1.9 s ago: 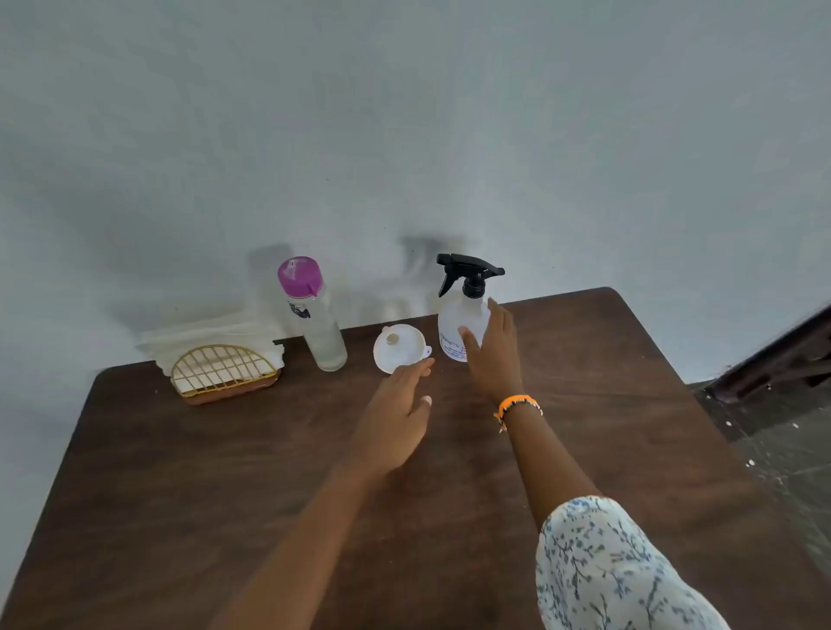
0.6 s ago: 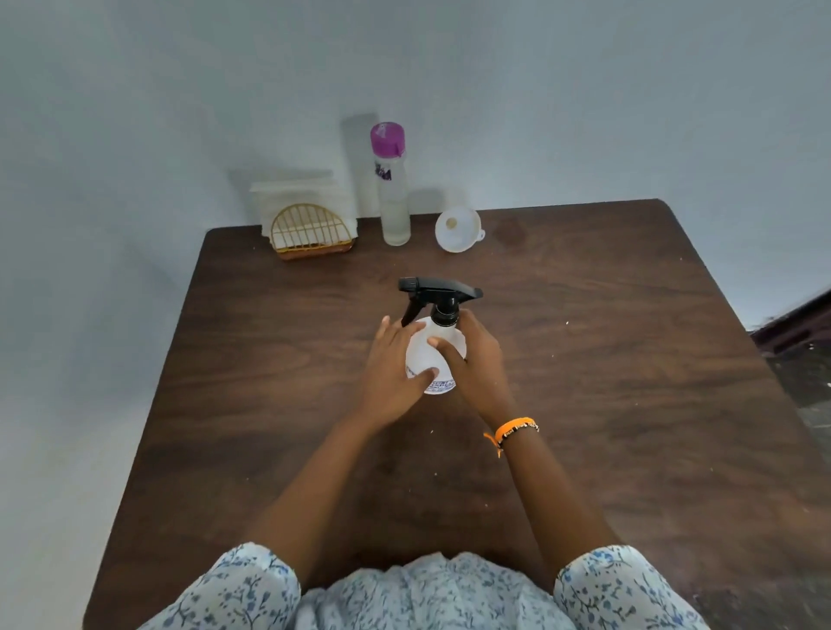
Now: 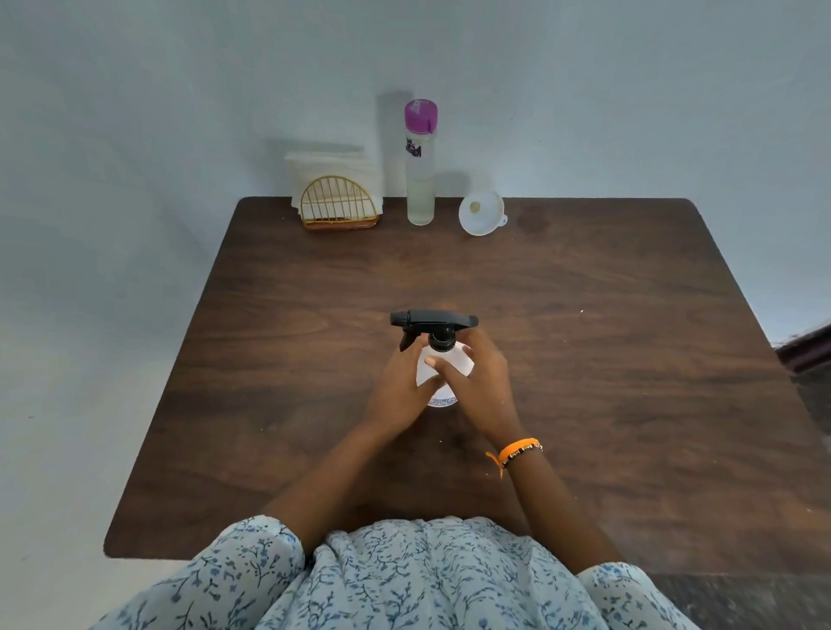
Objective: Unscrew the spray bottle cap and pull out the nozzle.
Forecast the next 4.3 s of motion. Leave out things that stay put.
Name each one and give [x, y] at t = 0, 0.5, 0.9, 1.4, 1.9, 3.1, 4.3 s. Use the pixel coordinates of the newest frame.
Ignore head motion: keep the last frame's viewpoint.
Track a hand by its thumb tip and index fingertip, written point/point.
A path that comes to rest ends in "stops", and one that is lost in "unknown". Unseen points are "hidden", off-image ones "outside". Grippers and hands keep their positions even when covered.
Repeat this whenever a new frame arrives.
left hand: [448, 368]/[447, 344] [447, 371]/[447, 340] [447, 368]/[445, 331] [444, 367]/[438, 335] [441, 368]/[437, 337] [438, 363]/[429, 332] [438, 365]/[430, 334]
right hand: [429, 355]/[442, 333] [425, 342]/[445, 320] [425, 343]/[436, 320] [437, 346]/[428, 327] [430, 344]/[445, 321] [436, 339]/[440, 319] [428, 342]/[427, 321]

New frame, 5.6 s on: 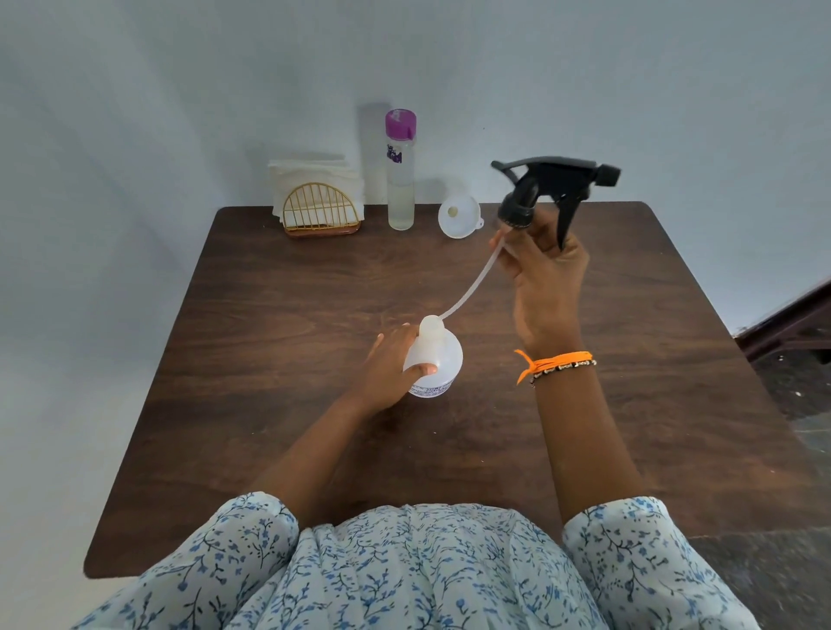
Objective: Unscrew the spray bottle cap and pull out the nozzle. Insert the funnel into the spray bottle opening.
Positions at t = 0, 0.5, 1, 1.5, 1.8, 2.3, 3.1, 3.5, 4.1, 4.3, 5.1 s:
white spray bottle body: [434, 360] [434, 359] [432, 359] [432, 359] [432, 359] [430, 351] [434, 337] [433, 337] [433, 340] [434, 342] [435, 349]
black spray nozzle with tube: [548, 183] [511, 257] [491, 316] [491, 321] stops
white plastic funnel: [458, 216] [458, 216] [458, 216] [458, 216] [458, 216] [458, 216] [446, 215] [442, 216] [464, 238] [466, 251] [438, 283]
left hand: [431, 359]/[421, 323] [430, 361]/[417, 323] [431, 362]/[418, 323] [431, 364]/[415, 323] [431, 366]/[417, 325] [434, 345]/[428, 325] stops
right hand: [499, 225]/[508, 209] [490, 292]/[495, 293] [477, 340]/[488, 338] [481, 349]/[494, 335] [484, 335]/[494, 327] [467, 262]/[464, 262] [476, 220]/[471, 218] [466, 216]/[461, 212] [486, 252]/[482, 241] [489, 265]/[481, 249] [477, 273]/[462, 256]

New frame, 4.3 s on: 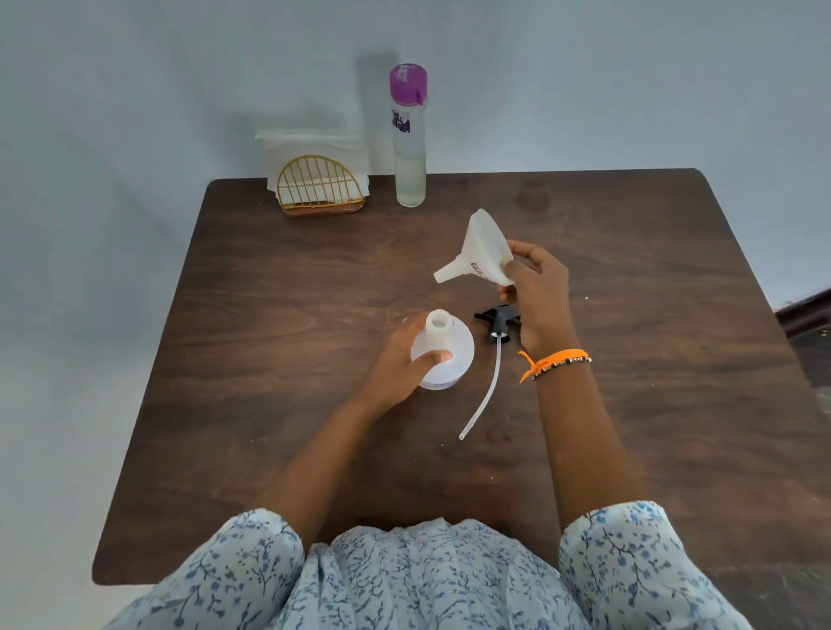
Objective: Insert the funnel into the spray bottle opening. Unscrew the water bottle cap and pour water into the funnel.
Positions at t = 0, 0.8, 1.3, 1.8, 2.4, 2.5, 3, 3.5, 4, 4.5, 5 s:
white plastic funnel: [482, 251] [447, 298] [437, 299] stops
clear water bottle: [409, 151] [409, 151] [409, 151] [409, 151] [409, 151] [409, 151] [412, 154] [435, 39] outside outside outside
purple bottle cap: [408, 84] [408, 84] [408, 84] [408, 84] [408, 84] [408, 84] [411, 96] outside outside hidden hidden
left hand: [450, 352]/[445, 322] [448, 351]/[444, 318] [447, 350]/[441, 318] [404, 334]/[414, 301] [376, 196]/[380, 173] [378, 189]/[380, 167] [386, 192]/[387, 171] [425, 128]/[388, 72] [491, 72]/outside [557, 25]/outside [587, 59]/outside
right hand: [509, 267]/[500, 246] [494, 287]/[476, 264] [479, 280]/[470, 259] [495, 239]/[474, 258] [418, 151]/[436, 126] [412, 153]/[438, 125] [399, 152]/[420, 131] [418, 10]/outside outside unknown

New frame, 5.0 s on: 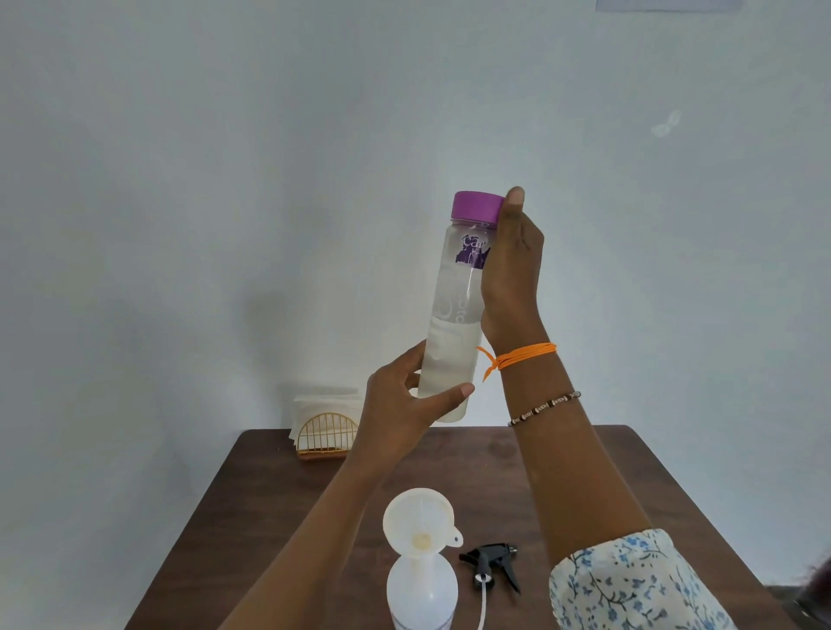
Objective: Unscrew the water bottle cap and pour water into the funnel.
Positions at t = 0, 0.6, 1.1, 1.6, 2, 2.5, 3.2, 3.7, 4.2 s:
clear water bottle: [458, 316] [466, 332] [457, 329] [445, 322] [439, 320] [434, 314] [431, 308] [432, 302] [431, 299]
purple bottle cap: [478, 208] [481, 228] [470, 227] [454, 222] [443, 216] [439, 206] [436, 197] [434, 190] [432, 184]
left hand: [472, 379]/[447, 337] [479, 398]/[469, 359] [475, 391]/[456, 355] [463, 380]/[438, 337] [456, 382]/[432, 339] [452, 377]/[427, 336] [451, 375]/[428, 330] [451, 366]/[425, 322] [451, 363]/[423, 319]
right hand: [516, 192]/[478, 223] [519, 211]/[490, 239] [463, 211]/[487, 221] [475, 206]/[472, 214] [470, 207]/[469, 203] [471, 205]/[464, 198] [426, 200]/[460, 186] [423, 192]/[465, 171] [437, 185]/[456, 169]

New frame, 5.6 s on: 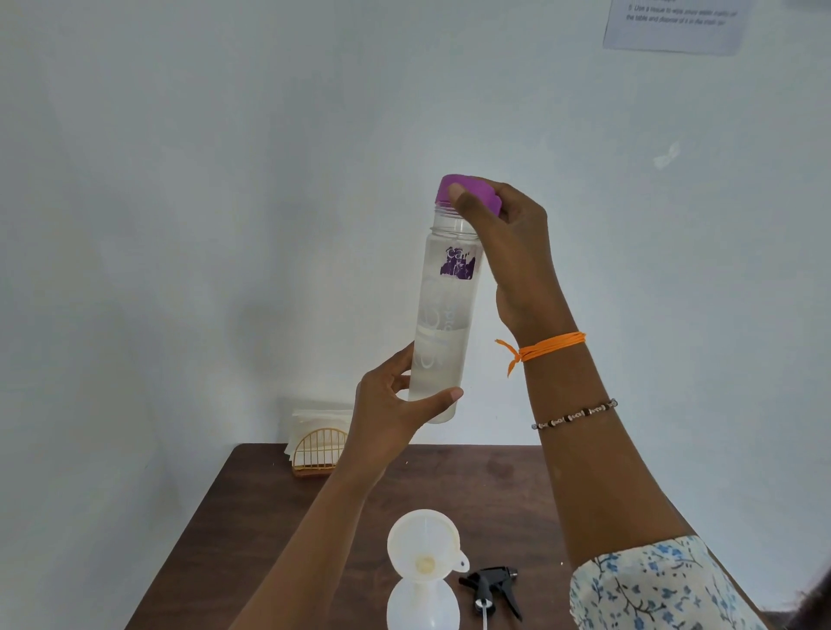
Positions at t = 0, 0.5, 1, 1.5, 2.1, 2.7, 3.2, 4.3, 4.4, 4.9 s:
clear water bottle: [445, 314] [442, 311] [442, 321] [451, 351] [443, 356] [451, 373] [467, 405] [491, 529] [488, 534] [515, 540]
purple bottle cap: [469, 195] [513, 234] [508, 436] outside outside stops
left hand: [460, 383]/[432, 338] [460, 383]/[434, 338] [459, 395]/[436, 354] [465, 425]/[444, 384] [457, 432]/[433, 394] [462, 446]/[438, 400] [477, 519]/[447, 422] [449, 580]/[410, 506] stops
right hand: [451, 191]/[456, 185] [511, 225]/[520, 196] [508, 427]/[518, 419] outside/[518, 604] [489, 594]/[512, 574] [429, 349]/[466, 324] [450, 374]/[479, 354] [459, 529]/[486, 495] [457, 539]/[483, 502] [482, 547]/[486, 503]

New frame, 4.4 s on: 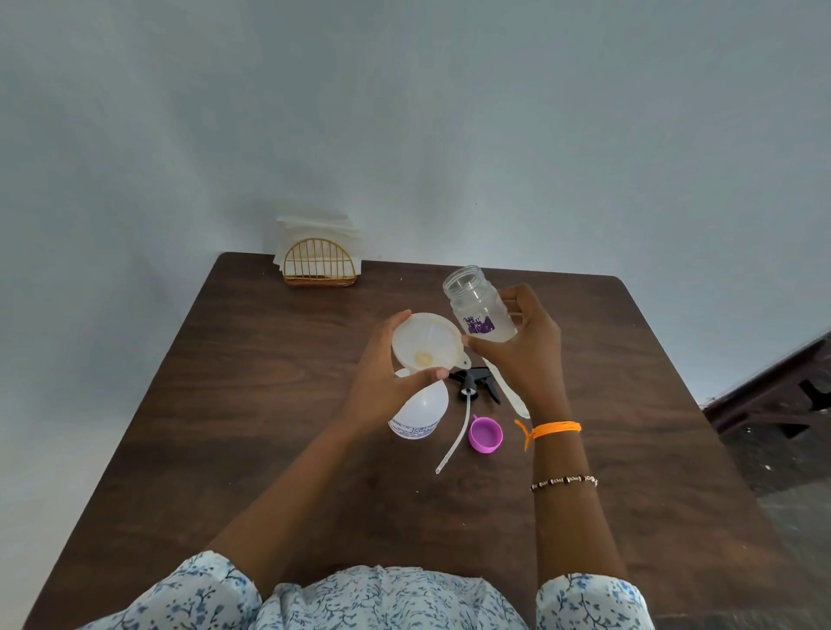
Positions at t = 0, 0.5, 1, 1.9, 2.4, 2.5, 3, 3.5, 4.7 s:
clear water bottle: [491, 334] [515, 341] [518, 340] [525, 340] stops
right hand: [459, 337]/[489, 306] [481, 346]/[491, 308] [480, 348]/[486, 310] [486, 349]/[487, 310] [482, 350]/[487, 312] [480, 349]/[488, 311] [486, 351]/[486, 311] [484, 351]/[486, 311] [475, 351]/[486, 313]

